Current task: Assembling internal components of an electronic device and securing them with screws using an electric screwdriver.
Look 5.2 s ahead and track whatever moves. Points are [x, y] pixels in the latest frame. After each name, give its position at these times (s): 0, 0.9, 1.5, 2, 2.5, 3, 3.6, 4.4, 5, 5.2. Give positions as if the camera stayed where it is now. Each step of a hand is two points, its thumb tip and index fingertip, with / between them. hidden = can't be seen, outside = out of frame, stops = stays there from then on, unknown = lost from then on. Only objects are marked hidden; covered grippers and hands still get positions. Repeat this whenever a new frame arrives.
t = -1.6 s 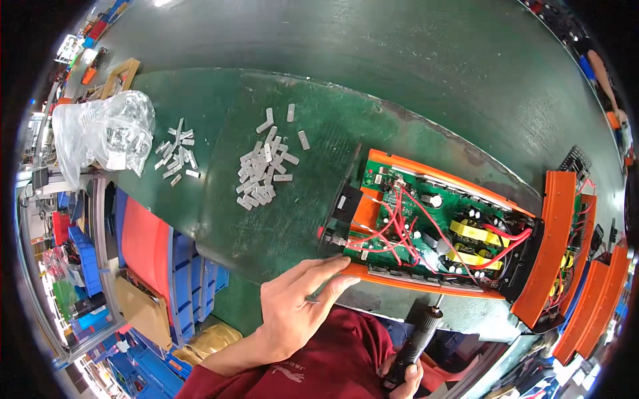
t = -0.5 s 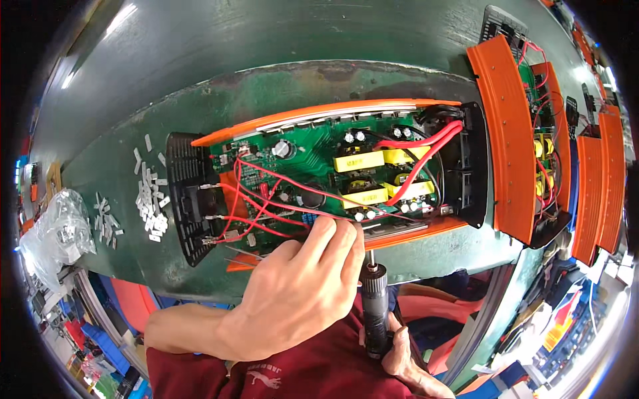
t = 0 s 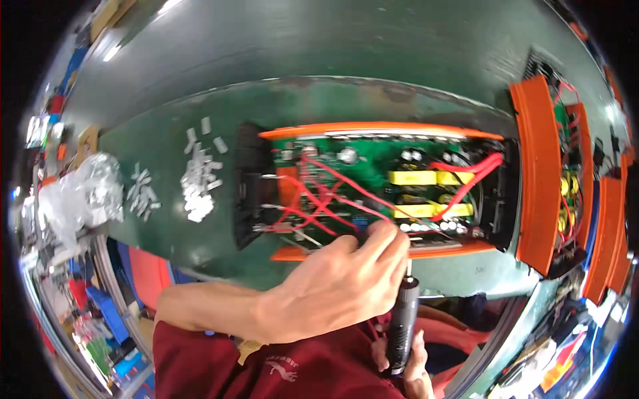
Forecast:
black electric screwdriver: [402, 323] [492, 271] [492, 271] [492, 271] [492, 271] [492, 271] [492, 271] [504, 234] [450, 311] [403, 312]
metal tweezers: [305, 244] [302, 294] [315, 278] [316, 298] [317, 319] [319, 342] [346, 273] [362, 244] [380, 234] [383, 232]
small metal clamp plate: hidden hidden hidden hidden [192, 201] [346, 311] [425, 279] [450, 245] [443, 241] [444, 242]
left hand: [374, 271]/[380, 250] [286, 278]/[280, 261] [298, 265]/[291, 241] [188, 215]/[179, 202] [188, 214]/[183, 211] [322, 327]/[334, 306] [374, 280]/[371, 254] [389, 256]/[395, 245] [405, 241]/[413, 238] [409, 240]/[415, 237]
right hand: [419, 331]/[370, 327] [508, 255]/[521, 234] [517, 229]/[529, 221] [514, 231]/[528, 224] [523, 243]/[534, 227] [355, 322]/[360, 308] [432, 283]/[426, 281] [488, 272]/[506, 262] [426, 341]/[430, 320] [393, 344]/[401, 328]

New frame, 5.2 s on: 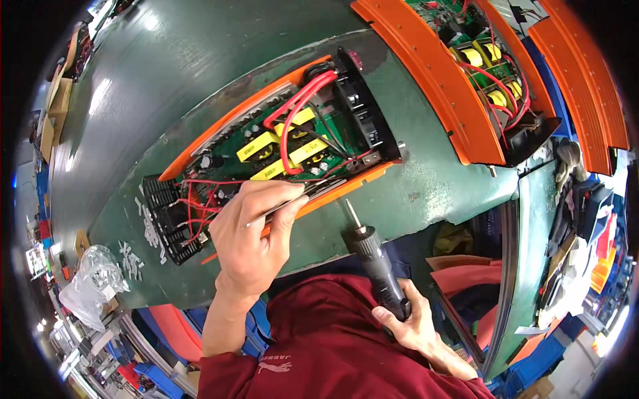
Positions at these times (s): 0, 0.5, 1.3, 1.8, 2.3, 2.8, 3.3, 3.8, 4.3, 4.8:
black electric screwdriver: [379, 271] [378, 271] [386, 281] [380, 276] [382, 274] [409, 252] [412, 239] [407, 248] [404, 250] [399, 257]
metal tweezers: [288, 203] [285, 208] [353, 220] [309, 227] [337, 226] [304, 237] [176, 245] stops
small metal clamp plate: hidden hidden hidden hidden hidden hidden hidden [127, 253] [94, 173] [104, 125]
left hand: [295, 200]/[285, 195] [299, 200]/[287, 190] [345, 211]/[346, 188] [306, 229]/[296, 199] [302, 222]/[311, 184] [280, 244]/[266, 223] [153, 253]/[140, 246] [136, 253]/[131, 249] [106, 175]/[102, 161] [163, 108]/[161, 97]
right hand: [377, 309]/[386, 289] [404, 289]/[384, 277] [387, 313]/[375, 296] [378, 314]/[374, 294] [410, 285]/[375, 290] [433, 262]/[407, 265] [437, 258]/[414, 264] [430, 262]/[407, 262] [423, 262]/[402, 264] [417, 270]/[396, 278]

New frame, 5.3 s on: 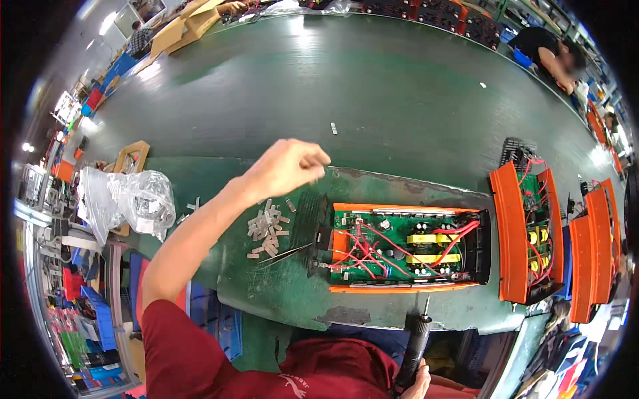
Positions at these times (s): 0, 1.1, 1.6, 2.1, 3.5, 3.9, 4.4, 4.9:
black electric screwdriver: [414, 351] [408, 351] [394, 352] [386, 354] [381, 352] [403, 355] [395, 355] [378, 349]
small metal clamp plate: [333, 128] [298, 145] [335, 194] [402, 289] hidden hidden hidden hidden
small metal clamp plate: hidden hidden hidden hidden hidden [315, 209] [314, 207] [370, 272]
left hand: [316, 168]/[320, 156] [292, 150]/[291, 137] [270, 132]/[272, 125] [365, 288]/[375, 277] [371, 287]/[391, 279] [396, 291]/[395, 284] [304, 222]/[309, 212] [351, 276]/[359, 268]
right hand: [423, 362]/[403, 369] [419, 363]/[395, 364] [408, 371]/[386, 366] [400, 372]/[383, 357] [398, 370]/[366, 365] [416, 359]/[375, 368] [405, 372]/[393, 361] [394, 369]/[382, 353]

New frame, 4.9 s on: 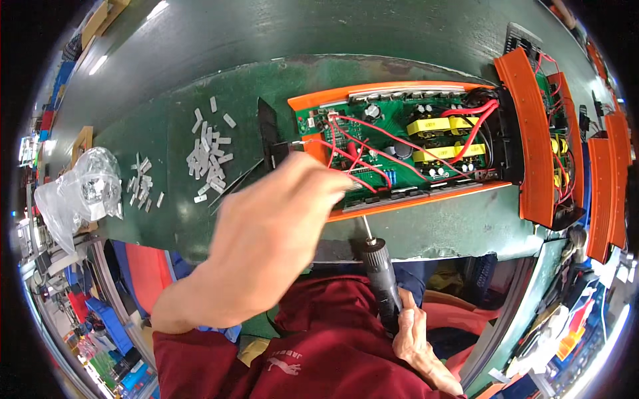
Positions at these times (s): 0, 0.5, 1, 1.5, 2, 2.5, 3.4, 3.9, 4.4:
open orange inverter chassis with circuit board: [394, 148] [394, 148] [394, 148] [394, 148] [400, 147] [412, 90] [397, 153] stops
black electric screwdriver: [382, 284] [375, 289] [376, 292] [376, 298] [441, 299] [514, 227] [525, 183] stops
metal tweezers: [235, 185] [235, 185] [235, 185] [235, 185] [235, 185] [235, 185] [238, 184] [239, 183] [204, 207]
left hand: [326, 196]/[336, 183] [337, 207]/[353, 190] [336, 214]/[354, 197] [363, 197]/[380, 186] [486, 167]/[501, 142] [370, 17]/[342, 5] [233, 139]/[229, 136] [226, 195]/[224, 187] [217, 208]/[217, 200]
right hand: [404, 308]/[388, 287] [401, 307]/[365, 300] [405, 306]/[363, 298] [404, 300]/[352, 306] [456, 315]/[419, 299] [500, 259]/[518, 238] [510, 217]/[520, 210] [456, 212]/[458, 199] [274, 120]/[270, 110]

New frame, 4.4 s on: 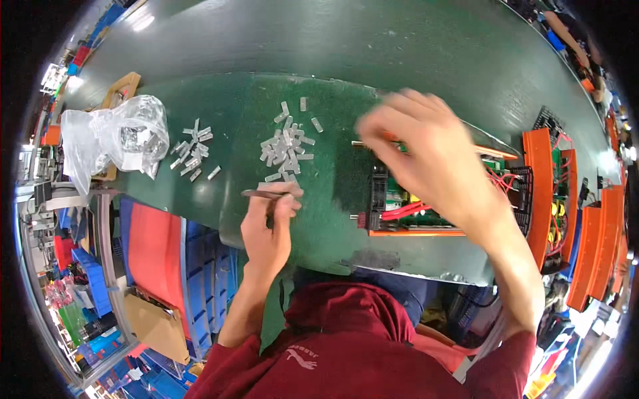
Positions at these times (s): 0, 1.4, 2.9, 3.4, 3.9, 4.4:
black electric screwdriver: [526, 236] [526, 236] [400, 302] [398, 309] stops
metal tweezers: [270, 194] [398, 217] [418, 233] [415, 235] [413, 232] [414, 239]
small metal clamp plate: hidden [426, 235] [425, 220] stops
left hand: [283, 198]/[284, 190] [383, 222]/[383, 211] [401, 229]/[416, 222] [399, 232]/[415, 225] [400, 230]/[413, 222] [405, 239]/[416, 231]
right hand: [375, 144]/[377, 135] [451, 245]/[458, 228] [413, 324]/[394, 313] [419, 328]/[387, 319] [420, 322]/[382, 316] [409, 334]/[374, 321]

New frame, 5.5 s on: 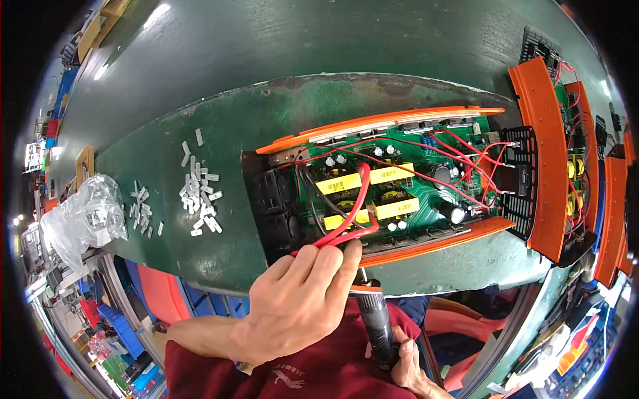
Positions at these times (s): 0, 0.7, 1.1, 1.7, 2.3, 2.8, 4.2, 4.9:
black electric screwdriver: [376, 324] [407, 313] [412, 310] [416, 310] [414, 316] [415, 318] [405, 311] [397, 310]
metal tweezers: [359, 289] [277, 302] [228, 232] stops
small metal clamp plate: hidden hidden hidden hidden hidden hidden [217, 200] [399, 246]
left hand: [330, 273]/[343, 246] [285, 269]/[278, 267] [215, 183]/[209, 170] [372, 243]/[398, 221] [400, 234]/[401, 221] [399, 243]/[403, 231] [212, 205]/[213, 202] [368, 251]/[383, 241]
right hand: [409, 344]/[369, 333] [425, 326]/[397, 326] [433, 330]/[402, 321] [436, 330]/[410, 313] [443, 331]/[398, 328] [449, 331]/[399, 325] [431, 332]/[400, 324] [423, 331]/[396, 315]

